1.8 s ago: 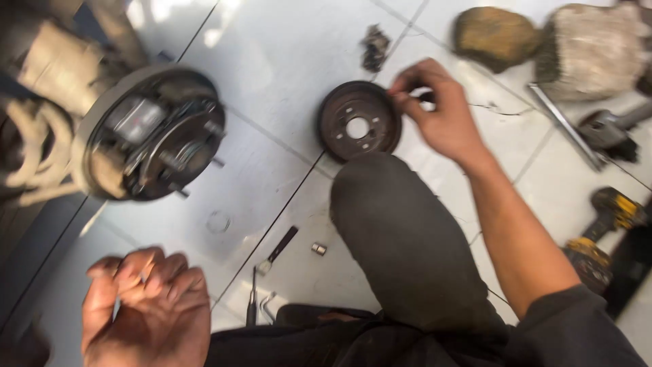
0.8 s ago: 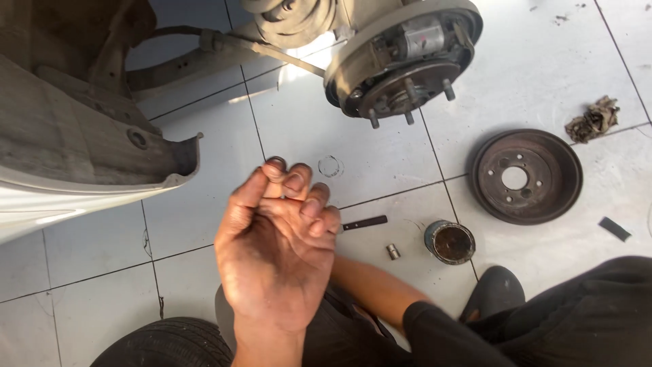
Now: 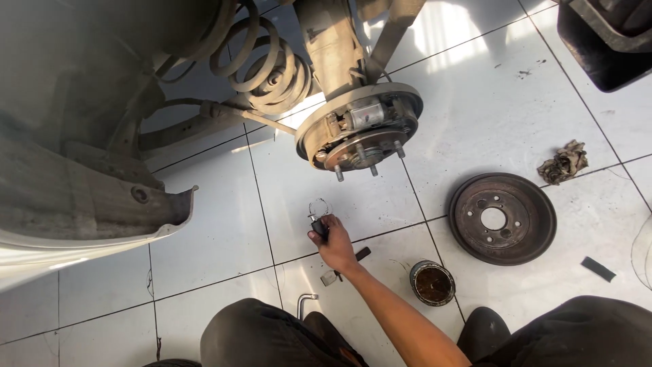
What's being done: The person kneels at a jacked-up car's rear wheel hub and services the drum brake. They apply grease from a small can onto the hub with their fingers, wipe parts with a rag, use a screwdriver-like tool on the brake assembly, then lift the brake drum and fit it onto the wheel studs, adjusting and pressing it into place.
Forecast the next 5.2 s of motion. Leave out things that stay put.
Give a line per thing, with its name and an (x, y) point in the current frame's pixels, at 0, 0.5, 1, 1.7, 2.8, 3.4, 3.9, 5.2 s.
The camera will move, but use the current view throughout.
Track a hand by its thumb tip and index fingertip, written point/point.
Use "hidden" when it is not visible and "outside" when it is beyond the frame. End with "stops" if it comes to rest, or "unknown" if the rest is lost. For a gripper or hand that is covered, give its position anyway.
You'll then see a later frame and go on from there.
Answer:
black-handled screwdriver with metal cap: (320, 229) (317, 225) (324, 226) (333, 254) (457, 270) (452, 269) (446, 267) (587, 138)
dirty crumpled rag: (563, 162) (563, 162) (563, 162) (563, 162) (563, 162) (570, 210) (376, 297) (349, 262)
L-shaped metal lug wrench: (303, 301) (303, 301) (296, 301) (286, 302) (277, 363) stops
right hand: (311, 232)/(321, 222) (309, 227)/(319, 220) (310, 225)/(320, 219) (318, 245)/(327, 241) (457, 294)/(458, 276) (571, 217)/(582, 199) (430, 308)/(408, 263) (615, 94)/(569, 133)

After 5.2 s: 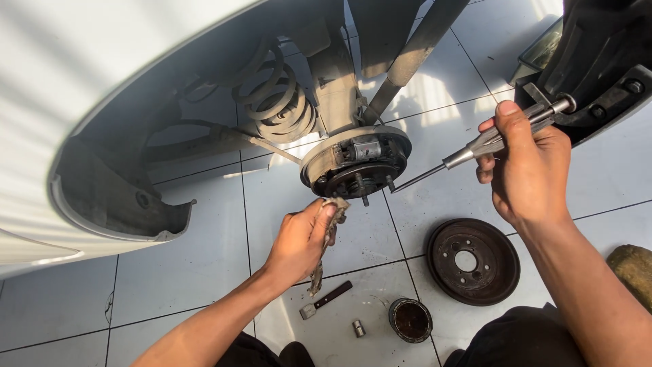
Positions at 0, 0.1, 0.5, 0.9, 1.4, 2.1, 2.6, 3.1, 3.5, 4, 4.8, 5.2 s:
black-handled screwdriver with metal cap: (489, 142) (448, 169) (472, 154) (407, 206) (404, 199) (412, 190) (431, 175) (446, 146) (448, 145) (422, 156) (428, 178) (428, 192)
dirty crumpled rag: (328, 224) (331, 208) (360, 221) (366, 218) (378, 241) (370, 234) (356, 222) (358, 250) (366, 250) (368, 250) (359, 245) (355, 243)
left hand: (340, 214)/(336, 229) (333, 195)/(337, 205) (355, 227)/(348, 232) (363, 233)/(356, 219) (371, 248)/(355, 264) (371, 233)/(359, 247) (364, 229)/(356, 240) (365, 260)/(357, 265) (366, 262)/(358, 265) (365, 264)/(356, 268) (362, 266)/(355, 271) (359, 265)/(352, 270)
right hand: (497, 109)/(478, 135) (461, 132)/(447, 155) (477, 128)/(469, 146) (409, 206)/(416, 179) (404, 201)/(415, 169) (436, 175)/(434, 140) (442, 177)/(463, 152) (451, 146)/(476, 128) (453, 151)/(459, 112) (417, 167)/(427, 144) (405, 191)/(413, 175) (405, 199)/(413, 184)

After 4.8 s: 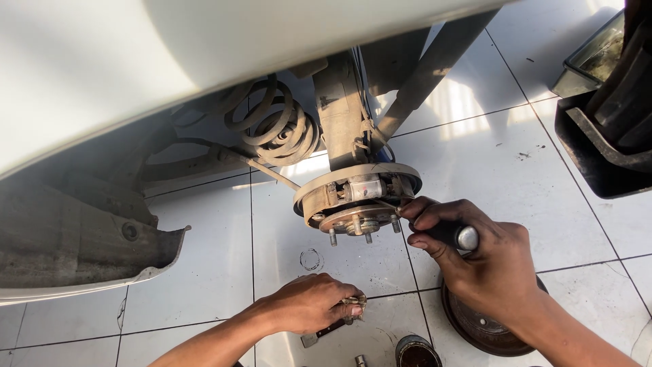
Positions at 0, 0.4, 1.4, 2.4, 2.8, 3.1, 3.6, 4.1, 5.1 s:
black-handled screwdriver with metal cap: (440, 228) (439, 244) (438, 217) (437, 189) (453, 199) (459, 202) (453, 196) (461, 204) (415, 256)
right hand: (412, 242)/(421, 224) (411, 249)/(422, 233) (412, 226)/(423, 211) (417, 201)/(423, 185) (430, 208)/(437, 193) (440, 209)/(446, 196) (434, 204)/(440, 189) (430, 211)/(442, 195) (392, 255)/(401, 246)

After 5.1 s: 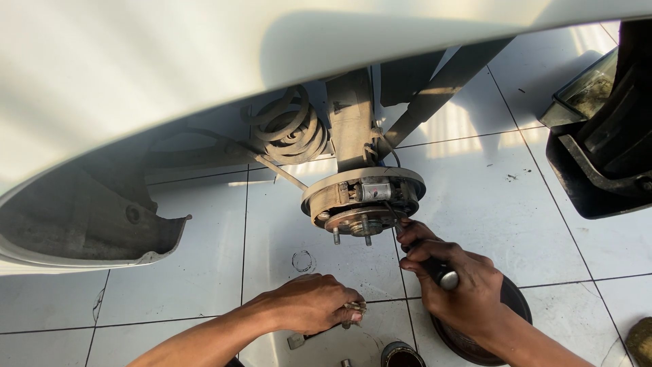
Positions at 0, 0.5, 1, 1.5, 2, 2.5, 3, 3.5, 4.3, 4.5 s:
black-handled screwdriver with metal cap: (430, 263) (446, 240) (485, 193) (445, 196) (444, 204) (443, 219) (454, 213) (451, 223) stops
dirty crumpled rag: (354, 310) (353, 313) (355, 316) (362, 281) (376, 284) (372, 280) stops
left hand: (361, 320)/(353, 319) (360, 322)/(350, 320) (361, 328)/(349, 326) (364, 289)/(357, 287) (380, 294)/(372, 289) (367, 288)/(364, 286) (375, 292)/(370, 285) stops
right hand: (407, 261)/(418, 253) (405, 246)/(417, 230) (559, 172)/(477, 200) (488, 163)/(450, 178) (468, 178)/(445, 215) (467, 206)/(446, 240) (478, 199)/(449, 231) (474, 211)/(448, 242) (466, 214)/(442, 246) (465, 216)/(444, 247)

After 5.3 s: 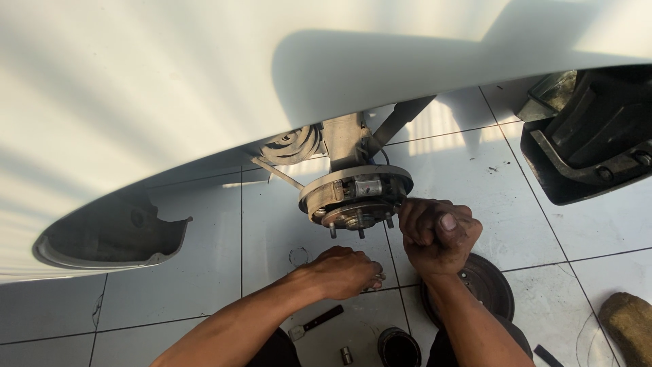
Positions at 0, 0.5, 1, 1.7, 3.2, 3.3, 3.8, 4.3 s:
round metal brake drum: (468, 296) (468, 296) (468, 296) (468, 296) (468, 296) (468, 296) (449, 340) (364, 302)
black-handled screwdriver with metal cap: (431, 223) (437, 211) (440, 218) (425, 226) hidden hidden hidden hidden
dirty crumpled rag: (376, 279) (401, 298) (389, 289) (396, 294) hidden hidden hidden hidden
left hand: (378, 287)/(369, 283) (395, 306)/(385, 300) (382, 296)/(376, 293) (386, 304)/(382, 299) outside/(366, 337) outside/(366, 338) (397, 325)/(391, 331) (318, 302)/(341, 291)
right hand: (449, 217)/(431, 243) (458, 204)/(438, 233) (464, 213)/(445, 241) (446, 219)/(429, 244) outside/(445, 364) outside/(469, 352) (432, 332)/(442, 335) (386, 292)/(388, 275)

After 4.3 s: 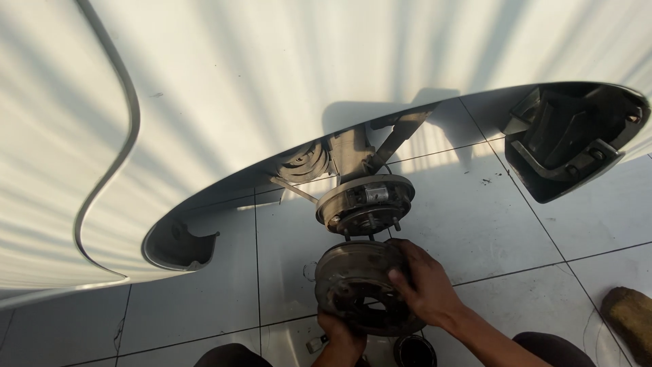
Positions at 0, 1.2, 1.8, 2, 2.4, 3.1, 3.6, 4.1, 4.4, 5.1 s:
round metal brake drum: (369, 288) (375, 194) (374, 183) (375, 179) (377, 187) (361, 187) (367, 185) (371, 176) (367, 180) (359, 185)
left hand: (326, 293)/(346, 284) (324, 214)/(329, 196) (320, 197)/(319, 185) (322, 191)/(322, 180) (311, 192)/(321, 185) (321, 212)/(328, 203) (311, 196)/(313, 186) (304, 171)/(301, 166) (313, 179)/(312, 175) (276, 178)/(288, 159)
right hand: (389, 265)/(390, 255) (414, 181)/(415, 161) (420, 170)/(421, 154) (428, 153)/(428, 142) (433, 148)/(417, 147) (413, 142)/(398, 143) (426, 158)/(404, 150) (430, 161)/(406, 156) (433, 149)/(407, 142) (420, 170)/(405, 167)

